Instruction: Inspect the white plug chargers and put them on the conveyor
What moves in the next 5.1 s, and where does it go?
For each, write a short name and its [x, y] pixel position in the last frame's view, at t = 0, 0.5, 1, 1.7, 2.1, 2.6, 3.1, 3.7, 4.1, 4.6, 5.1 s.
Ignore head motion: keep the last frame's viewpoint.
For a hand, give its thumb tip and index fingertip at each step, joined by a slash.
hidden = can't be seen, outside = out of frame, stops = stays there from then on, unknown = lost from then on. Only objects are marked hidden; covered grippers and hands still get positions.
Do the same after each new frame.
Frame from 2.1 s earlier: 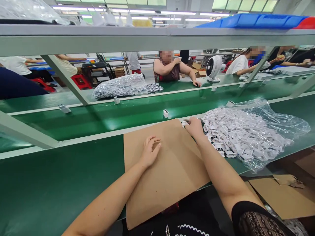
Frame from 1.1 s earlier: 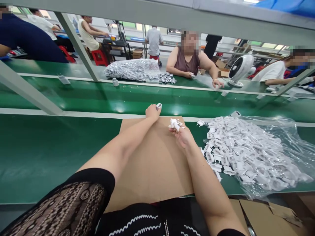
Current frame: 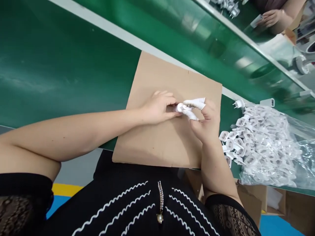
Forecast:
white charger body: [174, 108] [174, 109] [175, 108] [186, 104] [184, 104] [176, 116] [176, 106] [166, 29] [143, 23] stops
white two-pin plug cap: [181, 108] [181, 108] [181, 108] [188, 113] [193, 97] [180, 105] [175, 94] [164, 18] [144, 9] stops
white charger body: [267, 103] [267, 103] [267, 103] [267, 103] [267, 103] [267, 103] [267, 103] [267, 103] [267, 103] [193, 68] [172, 102]
white two-pin plug cap: [239, 104] [239, 104] [239, 104] [239, 104] [239, 104] [239, 104] [239, 104] [237, 101] [228, 101] [237, 96] [202, 102]
left hand: [182, 114]/[178, 110] [182, 114]/[179, 111] [181, 113]/[178, 110] [176, 106]/[185, 97] [183, 113]/[190, 95] [183, 103]/[173, 111] [184, 99]/[176, 101] [177, 37]/[175, 19] [199, 47]/[204, 9] [208, 74]/[216, 61] [184, 113]/[183, 106]
right hand: [187, 108]/[184, 104] [187, 108]/[184, 104] [188, 109]/[184, 104] [188, 111]/[192, 95] [184, 110]/[191, 108] [175, 117]/[182, 116] [198, 97]/[198, 92] [220, 100]/[231, 97] [222, 103]/[226, 98] [228, 92]/[234, 84] [198, 104]/[194, 97]

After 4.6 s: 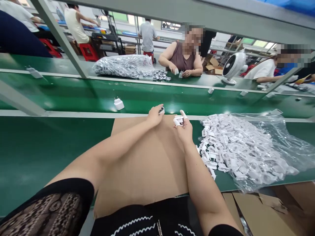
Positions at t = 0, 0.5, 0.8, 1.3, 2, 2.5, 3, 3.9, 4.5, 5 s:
white charger body: [161, 110] [139, 144] [134, 146] [133, 146] [133, 147] [126, 112] [116, 108] [98, 101] hidden hidden
white two-pin plug cap: [178, 121] [144, 137] [134, 144] [130, 144] [135, 145] [125, 108] [115, 104] [95, 96] hidden hidden
left hand: [162, 114]/[163, 106] [151, 146]/[150, 141] [153, 148]/[151, 145] [153, 147]/[150, 146] [153, 146]/[150, 145] [136, 114]/[133, 113] unknown
right hand: [175, 120]/[178, 113] [154, 136]/[150, 133] [149, 142]/[145, 139] [148, 140]/[144, 138] [152, 141]/[148, 138] [149, 133]/[152, 127] [148, 135]/[148, 128] [148, 140]/[149, 126] [147, 139]/[146, 129] [144, 136]/[147, 125]

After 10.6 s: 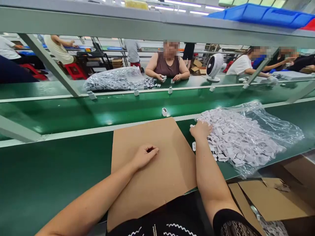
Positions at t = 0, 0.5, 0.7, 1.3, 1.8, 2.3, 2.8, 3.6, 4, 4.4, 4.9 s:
white charger body: [165, 112] [165, 112] [155, 111] [148, 143] [151, 146] [154, 147] [149, 151] [150, 150] [150, 150] [151, 150] [148, 148]
white two-pin plug cap: hidden hidden [192, 125] [167, 130] [155, 139] [152, 140] [143, 149] [145, 148] [145, 148] [145, 148] [149, 144]
left hand: [158, 149]/[157, 154] [161, 115]/[154, 113] [158, 112]/[154, 112] [149, 148]/[149, 146] [152, 151]/[151, 146] [153, 152]/[153, 148] [154, 152]/[153, 148] [154, 152]/[152, 149] [154, 152]/[152, 149] [154, 152]/[152, 148] [151, 150]/[150, 147]
right hand: [193, 127]/[197, 124] [197, 128]/[194, 123] [195, 128]/[192, 122] [167, 129]/[165, 126] [153, 141]/[155, 136] [152, 140]/[153, 137] [149, 148]/[142, 143] [149, 147]/[145, 144] [149, 146]/[145, 144] [149, 147]/[145, 145] [149, 146]/[145, 139]

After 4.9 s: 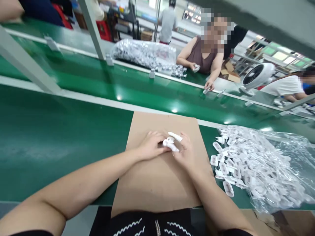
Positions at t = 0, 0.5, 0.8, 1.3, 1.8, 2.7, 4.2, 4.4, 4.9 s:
white charger body: [166, 143] [175, 134] [170, 131] [177, 131] [186, 144] [158, 97] [167, 81] stops
white two-pin plug cap: [170, 140] [178, 127] [170, 124] [178, 124] [197, 139] [166, 93] [116, 75] stops
left hand: [171, 147]/[169, 143] [170, 135]/[167, 132] [170, 136]/[168, 133] [171, 136]/[169, 135] [170, 138]/[169, 137] [158, 99]/[149, 90] [178, 142]/[184, 143] [177, 142]/[185, 143] [178, 141]/[181, 142]
right hand: [171, 143]/[169, 134] [167, 142]/[169, 129] [168, 142]/[170, 129] [169, 142]/[170, 130] [169, 145]/[168, 134] [166, 140]/[164, 131] [172, 137]/[177, 124] [172, 138]/[176, 124] [173, 140]/[172, 126]

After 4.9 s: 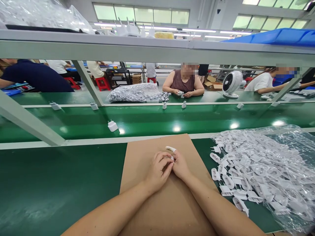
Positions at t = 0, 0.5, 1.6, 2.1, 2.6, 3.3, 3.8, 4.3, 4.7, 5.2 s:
left hand: [170, 163]/[174, 163] [171, 163]/[172, 164] [168, 162]/[167, 158] [172, 162]/[174, 165] [172, 163]/[173, 166] [172, 163]/[172, 166] [169, 158]/[171, 161] [172, 160]/[172, 155] [172, 162]/[177, 158] [169, 162]/[172, 159]
right hand: [168, 162]/[165, 148] [167, 162]/[164, 151] [169, 152]/[171, 144] [169, 151]/[170, 144] [169, 151]/[169, 143] [168, 151]/[163, 153] [170, 152]/[161, 150] [174, 150]/[157, 154] [175, 147]/[158, 155] [172, 147]/[162, 163]

